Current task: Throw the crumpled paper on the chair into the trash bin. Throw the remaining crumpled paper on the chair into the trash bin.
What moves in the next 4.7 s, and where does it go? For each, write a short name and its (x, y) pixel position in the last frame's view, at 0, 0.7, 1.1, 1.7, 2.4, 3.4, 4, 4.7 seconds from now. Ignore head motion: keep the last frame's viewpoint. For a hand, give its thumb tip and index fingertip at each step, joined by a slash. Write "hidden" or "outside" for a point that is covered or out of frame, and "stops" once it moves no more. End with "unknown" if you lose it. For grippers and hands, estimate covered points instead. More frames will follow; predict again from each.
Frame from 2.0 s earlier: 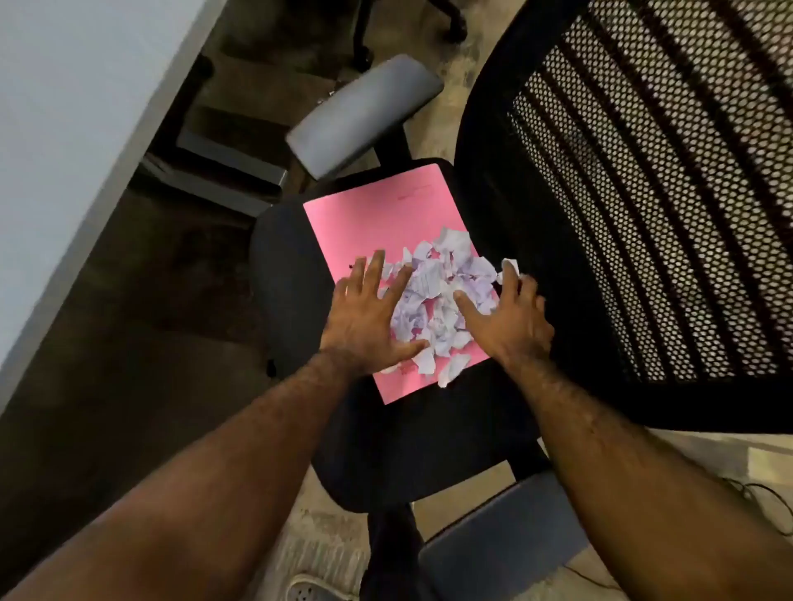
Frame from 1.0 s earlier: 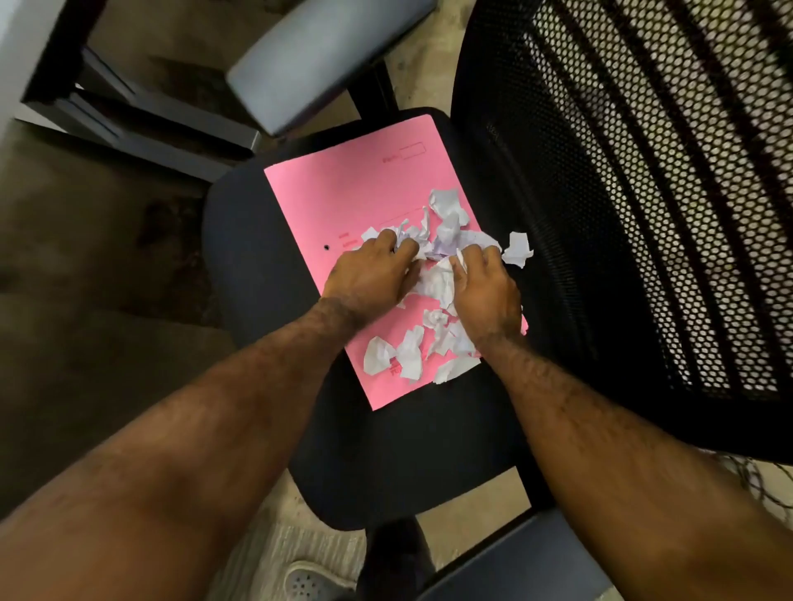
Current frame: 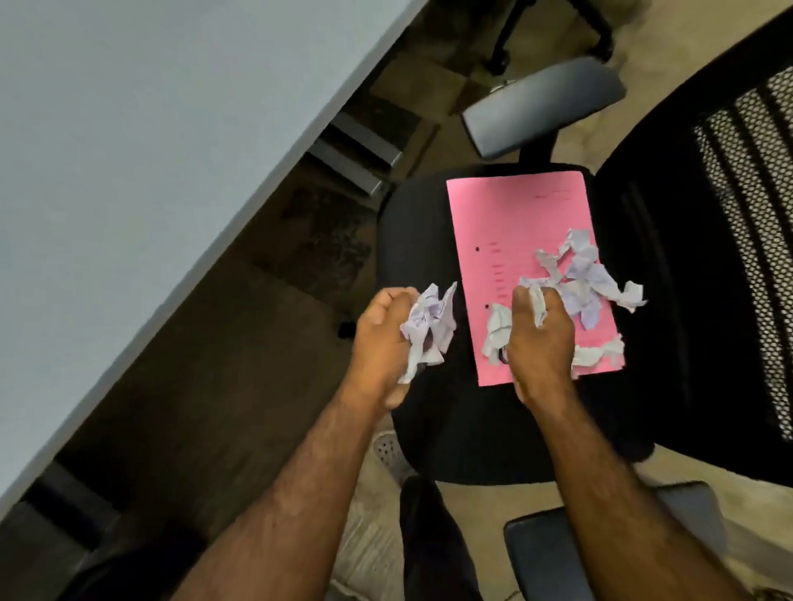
crumpled white and lilac paper: (428, 325) outside outside outside (155, 600) stops
crumpled white paper: (514, 320) (153, 584) outside (130, 600) (156, 592) stops
left hand: (411, 297)/(420, 301) outside outside outside outside outside/(154, 575) (463, 408)/(447, 349) (525, 372)/(523, 324)
right hand: (520, 286)/(514, 286) (96, 599)/outside outside outside outside outside/(193, 516) (567, 371)/(591, 343) (530, 341)/(601, 327)

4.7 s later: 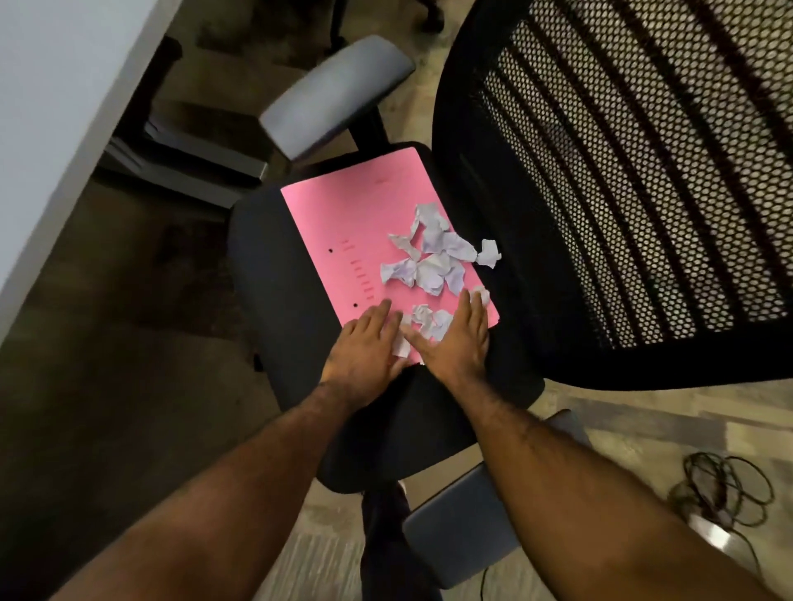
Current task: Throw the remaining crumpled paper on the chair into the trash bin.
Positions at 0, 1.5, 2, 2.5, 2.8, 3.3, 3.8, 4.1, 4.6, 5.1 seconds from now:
crumpled white paper scraps: (424, 248) (429, 236) (398, 255) (372, 261) (325, 277) (143, 526) outside outside outside outside
crumpled white paper scraps: (431, 322) (445, 264) (423, 280) (457, 250) (406, 261) (189, 436) outside outside outside outside
left hand: (407, 356)/(396, 311) (423, 242)/(430, 223) (405, 278)/(389, 279) (342, 241)/(341, 271) (292, 264)/(299, 297) (87, 538)/(121, 559) outside outside outside outside
right hand: (403, 326)/(467, 291) (438, 256)/(443, 242) (416, 287)/(424, 279) (440, 248)/(446, 258) (383, 262)/(385, 271) (154, 472)/(176, 481) outside outside outside outside

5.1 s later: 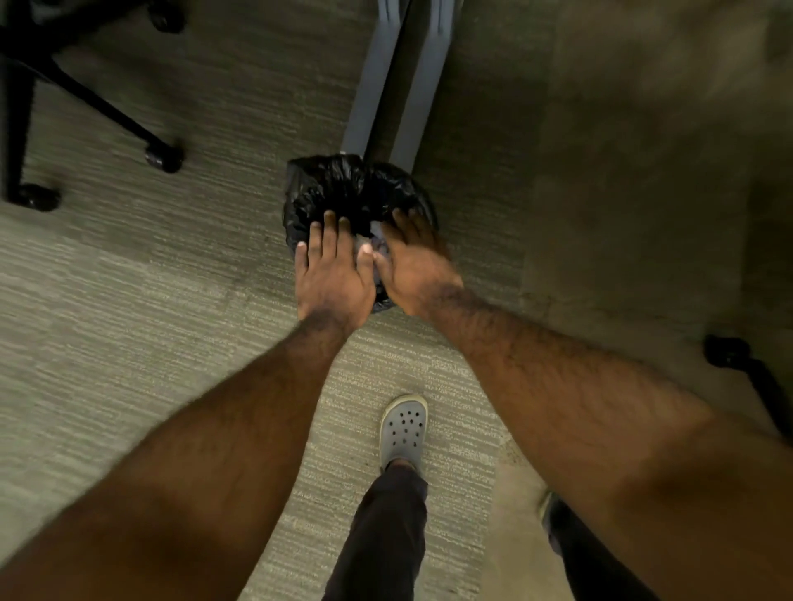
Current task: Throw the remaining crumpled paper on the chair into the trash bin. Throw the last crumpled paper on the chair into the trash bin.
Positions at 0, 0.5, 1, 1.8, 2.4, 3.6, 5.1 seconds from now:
small crumpled paper scraps: outside outside outside outside outside outside (713, 322)
left hand: (362, 246)/(337, 219) (491, 308)/(444, 233) unknown
right hand: (373, 251)/(388, 219) (499, 339)/(509, 265) unknown

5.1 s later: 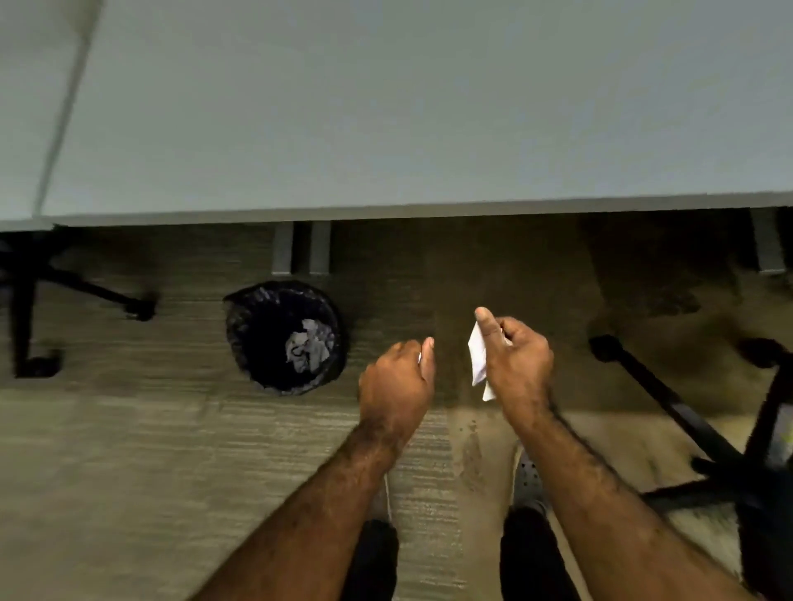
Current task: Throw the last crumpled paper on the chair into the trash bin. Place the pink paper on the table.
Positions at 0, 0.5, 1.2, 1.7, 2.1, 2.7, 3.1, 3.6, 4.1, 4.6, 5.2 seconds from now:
small crumpled paper scraps: (420, 359) (258, 375) (277, 355) (277, 355) (277, 355) hidden hidden hidden hidden hidden hidden
small crumpled white paper pieces: (483, 356) (281, 349) (293, 341) (293, 341) (293, 341) hidden hidden hidden hidden hidden hidden
left hand: (428, 342)/(418, 365) (252, 369)/(254, 381) (265, 360)/(253, 346) (272, 379)/(263, 352) (350, 408)/(341, 355) outside outside outside outside outside unknown
right hand: (481, 311)/(482, 347) (267, 325)/(277, 336) (271, 351)/(280, 336) (286, 371)/(307, 342) (377, 412)/(411, 357) outside outside outside outside outside unknown

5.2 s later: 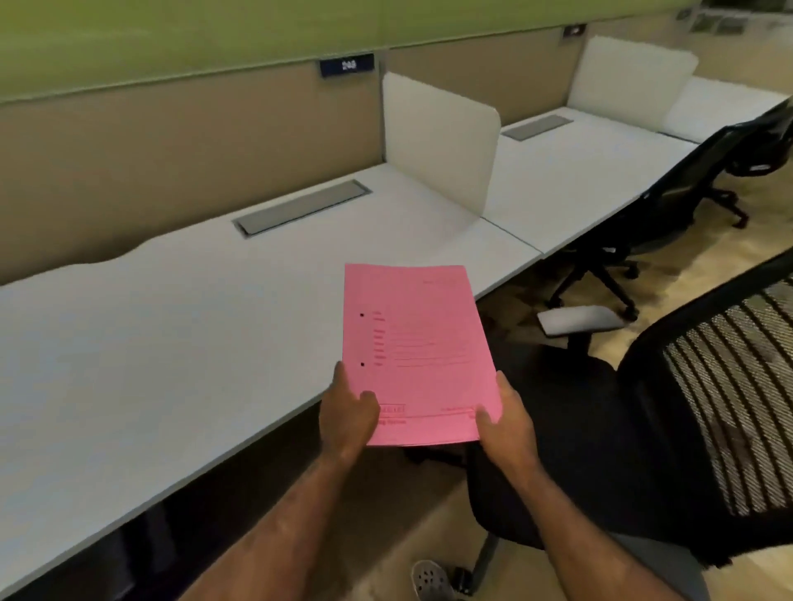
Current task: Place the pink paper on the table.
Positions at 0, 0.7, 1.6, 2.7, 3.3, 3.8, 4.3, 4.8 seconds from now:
pink paper folder: (416, 352) (241, 313) (197, 261) (199, 251) stops
left hand: (376, 384)/(368, 369) (187, 358)/(172, 345) (164, 275)/(154, 269) (178, 276)/(160, 266) (157, 341)/(131, 328) (169, 400)/(136, 380) (282, 440)/(240, 417) (504, 503)/(438, 471)
right hand: (477, 400)/(474, 379) (294, 325)/(301, 296) (234, 252)/(242, 237) (226, 260)/(239, 248) (228, 323)/(246, 293) (260, 380)/(280, 333) (379, 417)/(385, 360) (581, 457)/(555, 392)

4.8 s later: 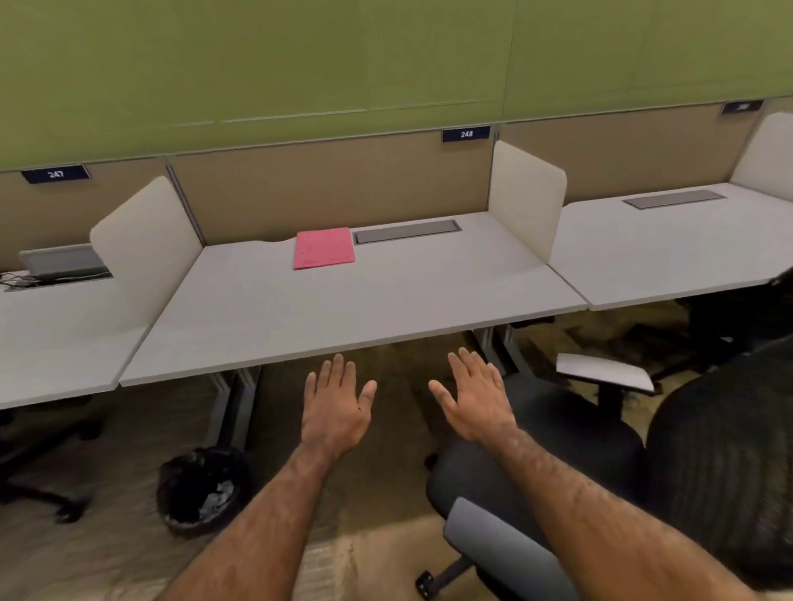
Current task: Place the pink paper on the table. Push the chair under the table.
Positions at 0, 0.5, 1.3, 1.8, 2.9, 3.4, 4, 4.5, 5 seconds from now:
black mesh office chair: (619, 477) (619, 477) (732, 505) (746, 520) (584, 597) outside outside outside (282, 590)
left hand: (369, 381)/(348, 358) (540, 419)/(520, 372) outside outside (571, 510)/(493, 478) (487, 500)/(430, 478) outside/(292, 589) outside/(217, 506) (206, 470)/(199, 411)
right hand: (433, 381)/(453, 351) (626, 384)/(644, 355) outside outside outside (707, 586)/(742, 572) outside outside/(540, 559) (414, 459)/(463, 432)

